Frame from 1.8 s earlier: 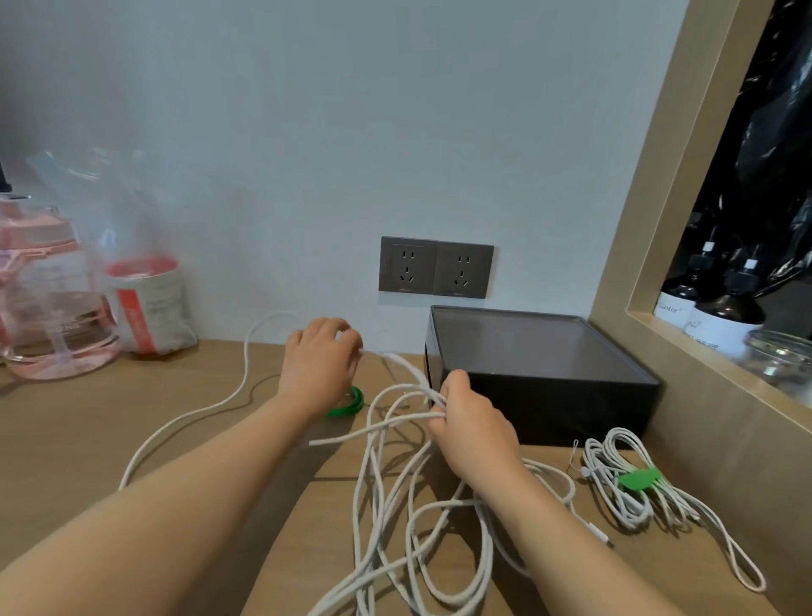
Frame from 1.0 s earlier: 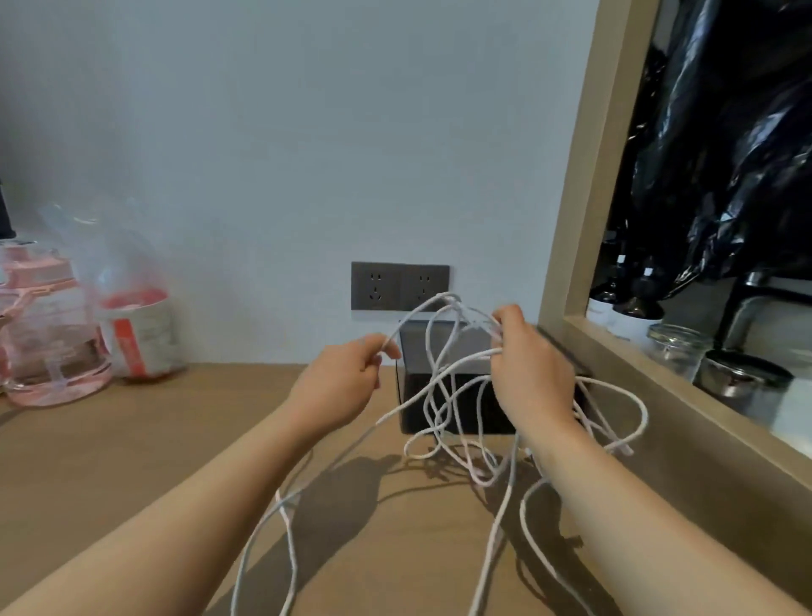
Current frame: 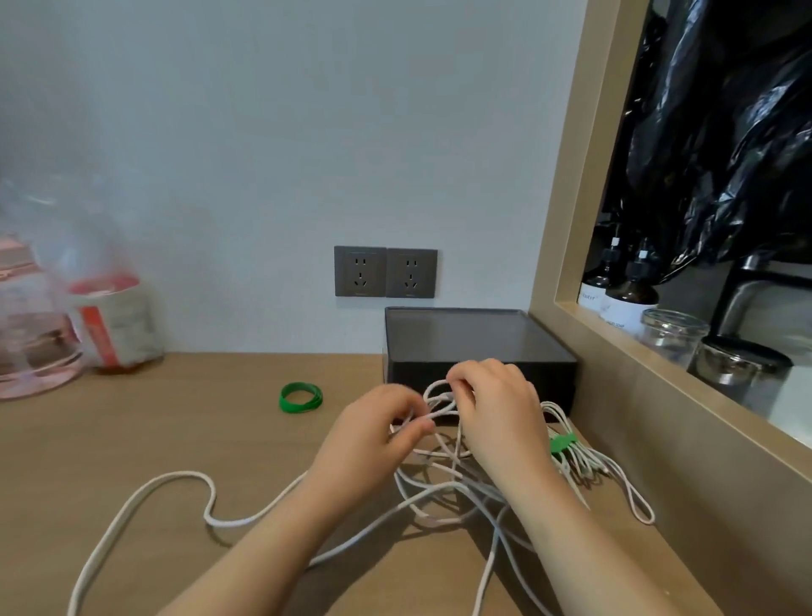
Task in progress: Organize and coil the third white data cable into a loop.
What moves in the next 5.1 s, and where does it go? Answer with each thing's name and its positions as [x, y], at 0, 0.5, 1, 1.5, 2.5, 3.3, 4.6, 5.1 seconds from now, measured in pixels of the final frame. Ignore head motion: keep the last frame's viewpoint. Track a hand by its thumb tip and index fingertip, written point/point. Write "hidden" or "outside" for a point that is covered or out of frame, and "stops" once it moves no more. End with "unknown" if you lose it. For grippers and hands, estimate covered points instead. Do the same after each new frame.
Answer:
long white data cable: [438, 457] [407, 430] [436, 453] [441, 458] [446, 475] [425, 456] [380, 446] [344, 427]
left hand: [437, 417]/[440, 410] [372, 368]/[385, 379] [354, 361]/[359, 376] [408, 215]/[441, 258] [394, 351]/[399, 388] [360, 365]/[375, 384] [360, 348]/[379, 375] [306, 354]/[339, 351]
right hand: [452, 367]/[442, 357] [414, 425]/[424, 430] [531, 287]/[492, 295] [399, 331]/[421, 365] [469, 337]/[462, 354] [417, 372]/[405, 392] [369, 390]/[364, 391] [340, 422]/[329, 426]

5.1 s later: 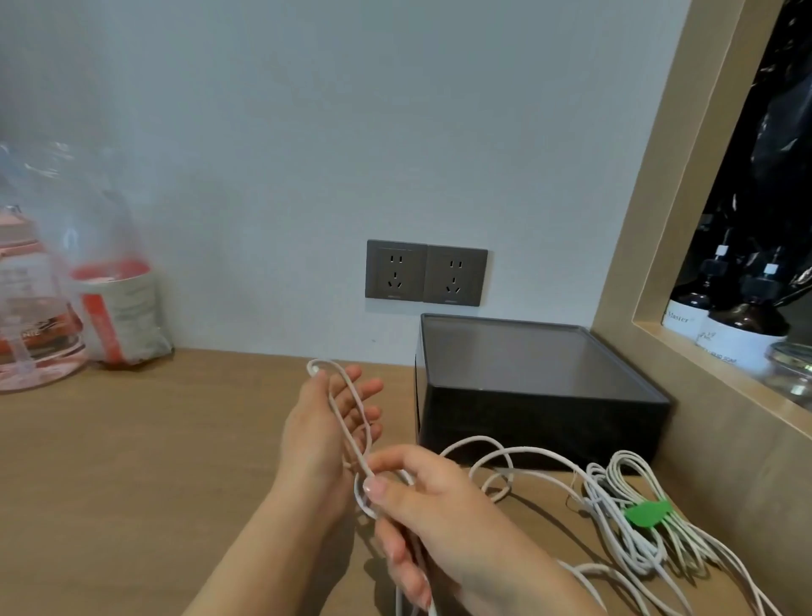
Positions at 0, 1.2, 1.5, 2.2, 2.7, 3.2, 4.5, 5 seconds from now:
long white data cable: [368, 472] [444, 511] [452, 514] [454, 524] [419, 504] [396, 497] [427, 516] [410, 506]
left hand: [326, 370]/[367, 368] [388, 381]/[407, 390] [439, 418]/[447, 413] [438, 406]/[454, 444] [320, 346]/[349, 399] [253, 348]/[321, 383] [366, 372]/[396, 398] [386, 373]/[371, 374]
right hand: [364, 470]/[350, 474] [476, 412]/[460, 428] [479, 416]/[458, 431] [477, 403]/[458, 406] [422, 530]/[428, 560] [388, 580]/[389, 602] [452, 418]/[444, 424] [399, 460]/[388, 469]

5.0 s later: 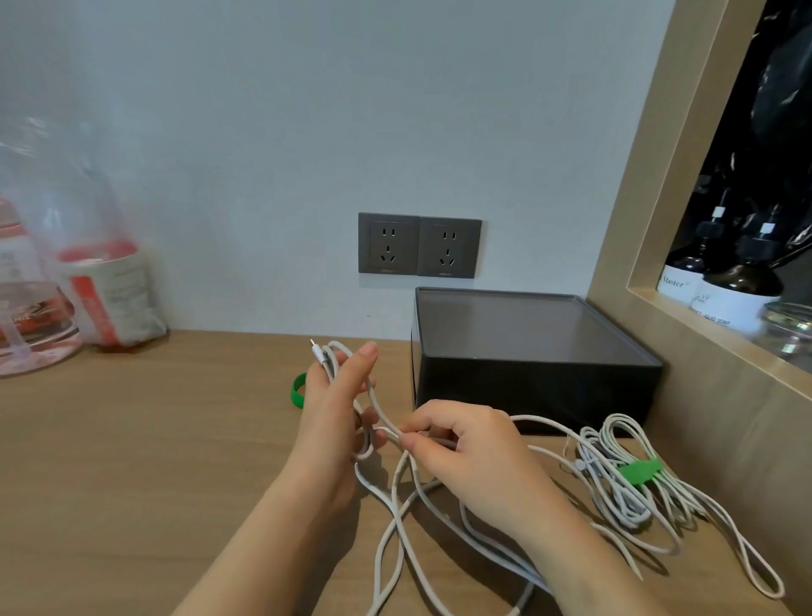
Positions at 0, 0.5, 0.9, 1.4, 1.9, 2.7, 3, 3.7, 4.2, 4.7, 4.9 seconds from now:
long white data cable: [406, 470] [394, 473] [424, 487] [507, 492] [534, 505] [528, 574] [540, 589] [491, 560] [484, 568] [420, 565] [415, 558]
left hand: [379, 343]/[365, 345] [328, 352]/[347, 351] [327, 340]/[336, 344] [411, 188]/[417, 195] [471, 174]/[477, 201] [523, 452]/[528, 394] [528, 428]/[524, 434] [395, 399]/[395, 422] [405, 351]/[431, 414] [404, 395]/[433, 420] [409, 394]/[437, 407]
right hand: [394, 427]/[384, 435] [391, 445]/[388, 447] [470, 475]/[461, 491] [630, 218]/[655, 219] [656, 152]/[675, 199] [551, 326]/[554, 380] [543, 323]/[537, 375] [572, 499]/[585, 559] [509, 402]/[481, 409] [426, 511]/[396, 479] [430, 515]/[411, 494]

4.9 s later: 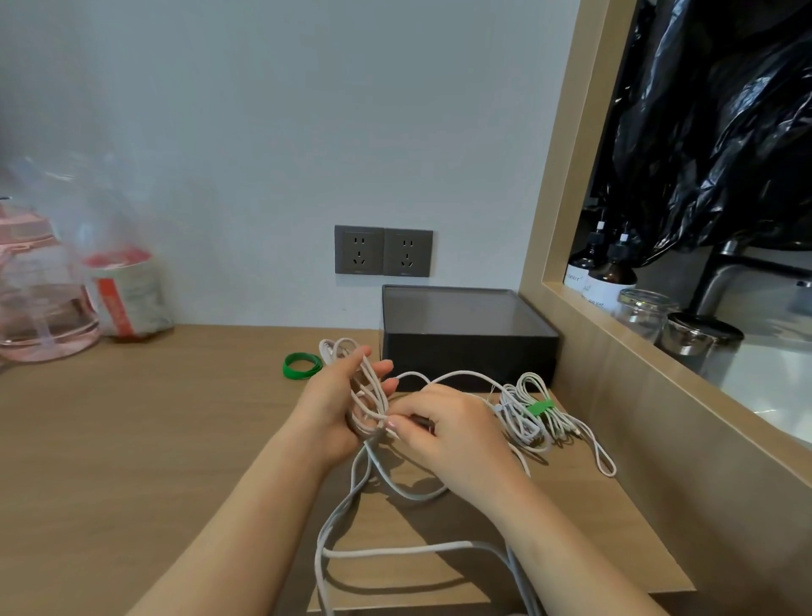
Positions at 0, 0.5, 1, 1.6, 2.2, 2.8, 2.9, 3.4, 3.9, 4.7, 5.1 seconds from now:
long white data cable: [374, 445] [377, 444] [413, 443] [431, 431] [404, 436] [404, 430] [402, 428] [387, 425] [382, 422] [397, 433] [392, 428]
left hand: [371, 350]/[389, 357] [349, 344]/[363, 352] [315, 328]/[309, 334] [367, 312]/[360, 327] [358, 356]/[358, 358] [360, 375]/[362, 359] [352, 383]/[359, 358] [357, 356]/[354, 339] [347, 352]/[360, 364] [393, 354]/[412, 387] [370, 354]/[365, 387]
right hand: [382, 413]/[372, 407] [382, 419]/[391, 424] [469, 411]/[464, 432] [480, 254]/[467, 269] [413, 340]/[405, 335] [428, 346]/[408, 344] [429, 344]/[409, 339] [402, 362]/[384, 361] [399, 363]/[384, 367] [387, 363]/[407, 371] [416, 360]/[407, 362]

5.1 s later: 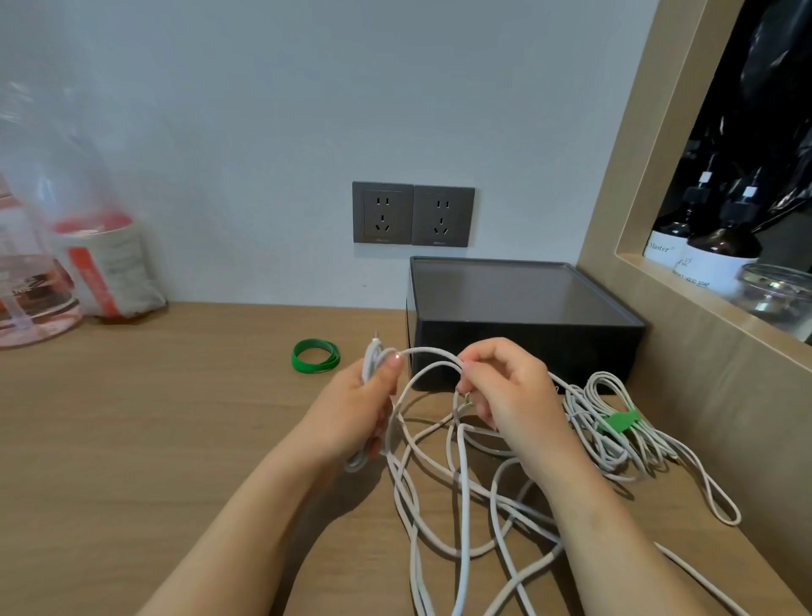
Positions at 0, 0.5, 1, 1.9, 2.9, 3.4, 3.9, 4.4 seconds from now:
long white data cable: [431, 451] [409, 445] [398, 444] [467, 406] [447, 412] [440, 417] stops
left hand: [401, 350]/[394, 394] [391, 335]/[398, 363] [336, 343]/[356, 354] [336, 304]/[338, 314] [318, 291]/[343, 300] [382, 313]/[390, 329] [440, 383]/[444, 378] [431, 397]/[429, 388]
right hand: [462, 360]/[450, 362] [404, 373]/[392, 379] [410, 424]/[411, 434] [502, 319]/[498, 333] [481, 337]/[498, 331] [449, 346]/[456, 337] [457, 339]/[455, 331] [450, 339]/[447, 322]

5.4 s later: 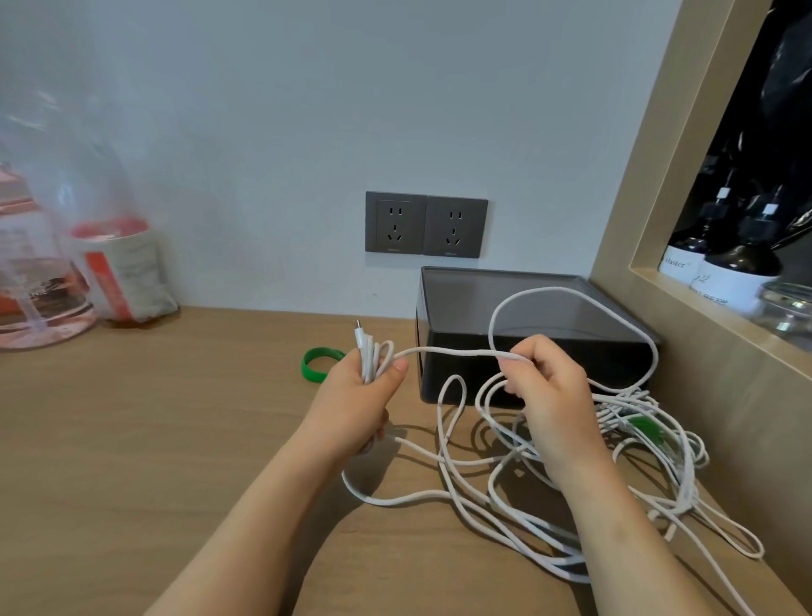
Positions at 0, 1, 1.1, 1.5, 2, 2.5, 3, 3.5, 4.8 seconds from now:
long white data cable: [469, 432] [433, 450] [428, 450] [440, 430] [475, 402] [499, 399] [504, 439] [473, 408] [519, 399]
left hand: [400, 351]/[385, 379] [421, 342]/[399, 358] [397, 355]/[386, 359] [336, 339]/[343, 337] [406, 268]/[398, 278] [522, 354]/[478, 284] [501, 410]/[472, 338] [408, 273]/[395, 270] [399, 269]/[368, 261]
right hand: [496, 347]/[501, 378] [411, 393]/[394, 388] [404, 403]/[388, 386] [465, 405]/[482, 345] [498, 335]/[528, 332] [555, 245]/[547, 252] [558, 281]/[548, 292] [630, 313]/[613, 327] [622, 245]/[598, 277]

